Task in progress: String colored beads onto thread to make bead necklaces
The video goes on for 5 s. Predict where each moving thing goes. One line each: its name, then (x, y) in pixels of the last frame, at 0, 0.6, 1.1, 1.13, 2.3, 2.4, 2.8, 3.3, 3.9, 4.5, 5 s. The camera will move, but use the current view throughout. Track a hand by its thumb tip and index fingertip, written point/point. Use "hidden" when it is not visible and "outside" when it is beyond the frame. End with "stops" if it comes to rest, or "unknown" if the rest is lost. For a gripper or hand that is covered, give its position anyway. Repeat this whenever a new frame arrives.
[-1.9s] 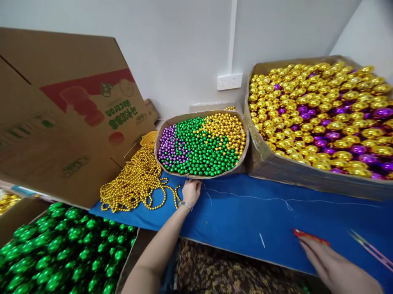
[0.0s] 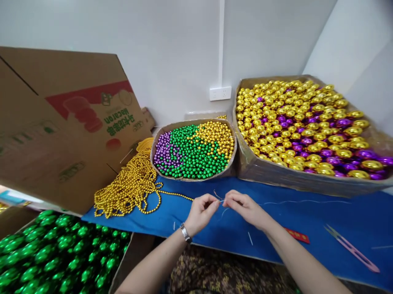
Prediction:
white thread: (233, 206) (229, 204) (227, 204) (227, 204) (225, 213) (221, 209) (228, 210) (224, 208) (214, 203) (213, 205) (211, 202)
left hand: (219, 201)/(219, 205) (218, 201)/(219, 205) (215, 200)/(214, 203) (215, 200)/(214, 203) (214, 202)/(214, 205) (214, 202)/(214, 204) (215, 208)/(218, 208) (213, 204)/(216, 204) (212, 200)/(211, 203) (211, 205)/(209, 208) (211, 200)/(210, 205)
right hand: (225, 200)/(223, 208) (232, 199)/(225, 197) (237, 202)/(232, 203) (237, 203)/(233, 204) (223, 206)/(221, 211) (224, 208)/(223, 213) (228, 203)/(228, 209) (224, 202)/(219, 196) (212, 204)/(206, 201) (216, 203)/(212, 203) (215, 206)/(210, 202)

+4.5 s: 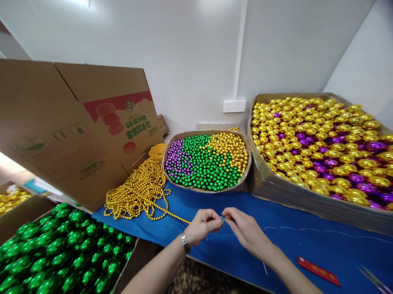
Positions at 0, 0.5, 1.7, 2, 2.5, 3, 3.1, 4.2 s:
pink thread snips: (378, 283) (378, 283) (378, 283) (378, 283) (378, 283) (378, 283) (378, 283) (392, 286)
long gold bead strand: (139, 189) (139, 189) (140, 189) (139, 189) (139, 190) (140, 191) (140, 190) (149, 185)
white thread: (223, 220) (221, 216) (224, 217) (224, 216) (232, 216) (245, 221) (245, 221) (257, 230)
left hand: (223, 219)/(221, 223) (223, 214)/(221, 219) (224, 214)/(222, 220) (223, 216)/(222, 221) (226, 217)/(225, 222) (229, 223)/(230, 226) (229, 223)/(229, 227) (231, 216)/(230, 221)
right hand: (228, 218)/(224, 218) (228, 222)/(222, 216) (227, 219)/(224, 220) (225, 218)/(226, 221) (245, 208)/(243, 211) (267, 199)/(269, 207) (268, 200)/(270, 206) (379, 285)/(367, 276)

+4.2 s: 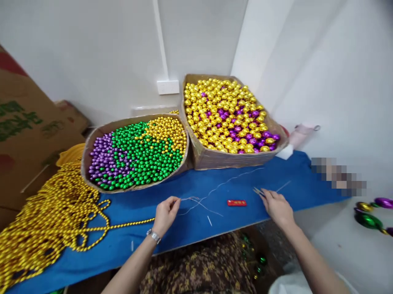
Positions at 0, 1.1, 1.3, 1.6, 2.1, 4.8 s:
pink thread snips: (264, 196) (204, 198) (204, 197) (187, 203) hidden hidden
long gold bead strand: (49, 219) (38, 231) (37, 231) (36, 229) (37, 229) (40, 229)
white thread: (201, 200) (192, 204) (191, 205) (184, 207) (209, 200) hidden
left hand: (180, 200)/(181, 203) (179, 202)/(182, 203) (176, 202)/(179, 203) (174, 203)/(176, 207) (174, 200)/(175, 205) outside
right hand: (261, 197)/(257, 194) (201, 197)/(201, 196) (197, 199)/(198, 194) (186, 203)/(189, 198) unknown

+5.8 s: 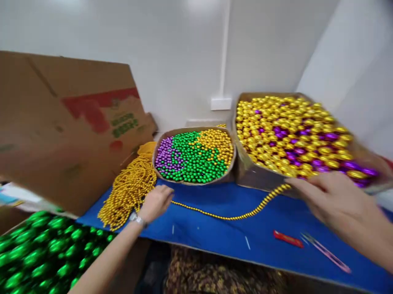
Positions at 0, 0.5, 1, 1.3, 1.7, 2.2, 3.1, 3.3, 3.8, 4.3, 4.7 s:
pink thread snips: (327, 253) (327, 253) (327, 253) (327, 253) (327, 253) (327, 253) (327, 253) (327, 253) (327, 253) (298, 227) (238, 207)
long gold bead strand: (128, 191) (152, 187) (145, 186) (145, 184) (140, 185) (140, 186) (144, 184) (144, 184) (143, 179) (140, 185) (142, 184)
short gold bead strand: hidden hidden hidden hidden hidden hidden (246, 206) (249, 206) (307, 214) (313, 215) (313, 215)
white thread: hidden (296, 227) (296, 227) (296, 227) (296, 227) (296, 227) (296, 227) (207, 206) (230, 204) (229, 203) (218, 200)
left hand: (172, 195)/(175, 193) (212, 196)/(211, 199) (177, 226)/(179, 226) (175, 225)/(178, 224) (173, 225)/(174, 226) (171, 227)/(174, 228) (208, 204)/(207, 208) (192, 203)/(192, 207) (184, 194)/(183, 195) (187, 193)/(186, 196) (187, 192)/(186, 195)
right hand: (304, 191)/(291, 180) (334, 192)/(327, 189) (257, 241)/(255, 245) (256, 241)/(256, 247) (253, 244)/(256, 250) (251, 243)/(255, 250) (211, 212)/(207, 204) (223, 208)/(224, 207) (340, 218)/(343, 214) (302, 227)/(292, 221) (235, 209)/(235, 202)

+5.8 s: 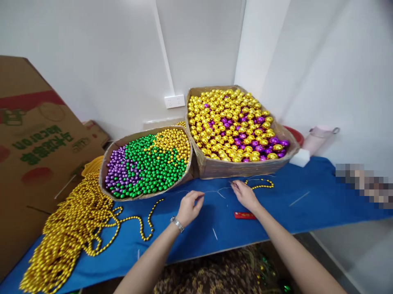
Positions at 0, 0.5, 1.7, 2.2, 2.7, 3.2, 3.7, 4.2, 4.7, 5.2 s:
pink thread snips: (235, 187) (233, 187) (312, 258) outside (337, 285) outside (325, 285) (289, 219) stops
short gold bead strand: (260, 185) (260, 185) (254, 186) (253, 187) (254, 187) (252, 186) (253, 187) (257, 188) (248, 193) (248, 193)
white thread: (216, 192) (217, 192) (270, 212) (278, 236) (272, 228) (273, 226) (272, 225) (250, 177) (229, 195) (230, 212)
long metal needle: (299, 198) (299, 198) (299, 198) (299, 198) (299, 198) (299, 198) (299, 198) (299, 198) (274, 203) (239, 209)
left hand: (202, 198)/(206, 195) (223, 210)/(226, 210) (285, 226)/(286, 240) (306, 267)/(305, 272) (303, 257)/(300, 262) (305, 260)/(302, 263) (305, 261)/(302, 265) (255, 177)/(254, 178) (234, 194)/(233, 197) (229, 205)/(230, 208)
right hand: (230, 190)/(231, 185) (230, 189)/(231, 185) (301, 253)/(300, 260) outside/(351, 292) (317, 270)/(308, 270) outside/(329, 282) (321, 282)/(310, 274) (288, 222)/(283, 212) (294, 199)/(295, 198) (251, 221)/(242, 217)

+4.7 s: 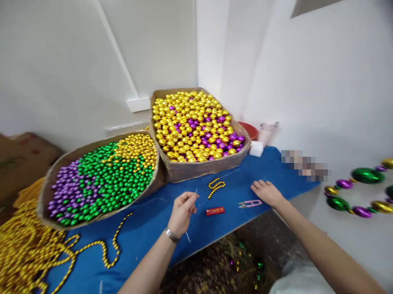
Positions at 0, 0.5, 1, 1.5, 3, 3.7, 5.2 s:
short gold bead strand: (216, 187) (216, 187) (216, 187) (216, 187) (216, 187) (209, 195) (197, 180)
white thread: (198, 195) (196, 212) (194, 209) (194, 208) (194, 209) (194, 187) (164, 218)
long metal needle: (236, 193) (202, 209) (199, 213) (199, 213) (199, 214) (228, 180) (149, 192)
left hand: (196, 195)/(197, 198) (192, 207)/(195, 210) (191, 209)/(194, 211) (191, 208)/(194, 211) (193, 209)/(196, 211) (186, 181)/(188, 186) (125, 184)/(131, 181)
right hand: (252, 187)/(252, 186) (210, 219)/(204, 217) (206, 220)/(202, 220) (206, 219)/(202, 220) (206, 220)/(202, 222) (204, 184)/(200, 183) (161, 197)/(155, 197)

